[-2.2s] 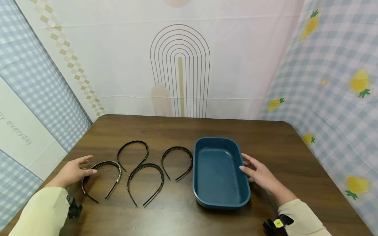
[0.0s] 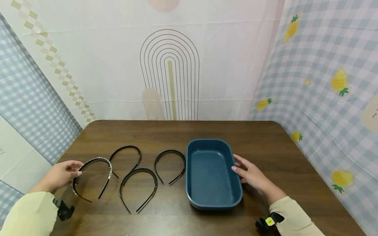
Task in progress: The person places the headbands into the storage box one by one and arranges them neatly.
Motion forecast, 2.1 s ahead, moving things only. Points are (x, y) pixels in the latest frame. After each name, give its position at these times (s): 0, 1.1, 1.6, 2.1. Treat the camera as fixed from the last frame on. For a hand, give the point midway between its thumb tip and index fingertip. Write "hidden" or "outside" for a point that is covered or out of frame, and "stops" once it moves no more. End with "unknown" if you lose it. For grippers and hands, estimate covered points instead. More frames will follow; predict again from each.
black toothed headband with silver beads: (98, 159) (130, 132) (157, 127) hidden
left hand: (84, 169) (118, 142) (144, 137) unknown

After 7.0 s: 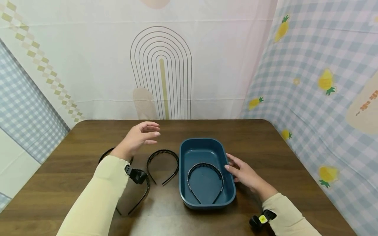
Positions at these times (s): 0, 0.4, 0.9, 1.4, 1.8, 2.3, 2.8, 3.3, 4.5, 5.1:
thin black studded headband: (110, 149) (110, 149) (110, 149) (110, 149) (110, 149) (110, 149) (122, 137) (123, 136) (125, 128) (139, 118)
left hand: (160, 130) (145, 131) (133, 137) (125, 142) (120, 143) (118, 145) (118, 147) (115, 148) (113, 139) (128, 132)

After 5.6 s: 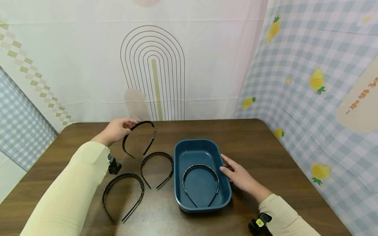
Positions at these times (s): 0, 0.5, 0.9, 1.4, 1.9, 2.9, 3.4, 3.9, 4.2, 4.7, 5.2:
thin black studded headband: (145, 122) (156, 120) (167, 121) (180, 122) (194, 125) (204, 139) (203, 143) (202, 149) (202, 152) (201, 159) (200, 162)
left hand: (135, 127) (146, 125) (157, 125) (168, 126) (182, 129) (196, 142) (194, 145) (194, 149) (195, 152) (196, 158) (199, 156)

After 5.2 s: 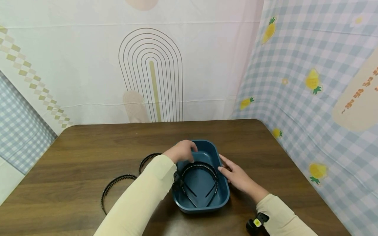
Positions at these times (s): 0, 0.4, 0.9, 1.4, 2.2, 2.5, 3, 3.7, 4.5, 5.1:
black toothed headband: (154, 155) (154, 155) (154, 155) (154, 155) (154, 155) (154, 155) (153, 153) (154, 153) (154, 153) (154, 145)
left hand: (197, 156) (195, 151) (186, 146) (172, 145) (162, 148) (160, 149) (158, 153) (156, 156) (155, 155) (153, 148)

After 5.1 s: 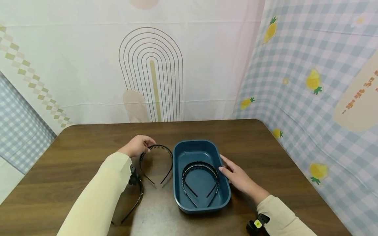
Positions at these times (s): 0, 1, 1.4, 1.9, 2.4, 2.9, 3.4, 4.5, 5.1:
black toothed headband: (157, 146) (151, 134) (155, 131) (166, 132) (179, 135) (186, 138) (194, 142) (201, 153) (201, 155)
left hand: (154, 148) (144, 138) (147, 136) (158, 138) (170, 140) (178, 143) (188, 145) (197, 155) (197, 156)

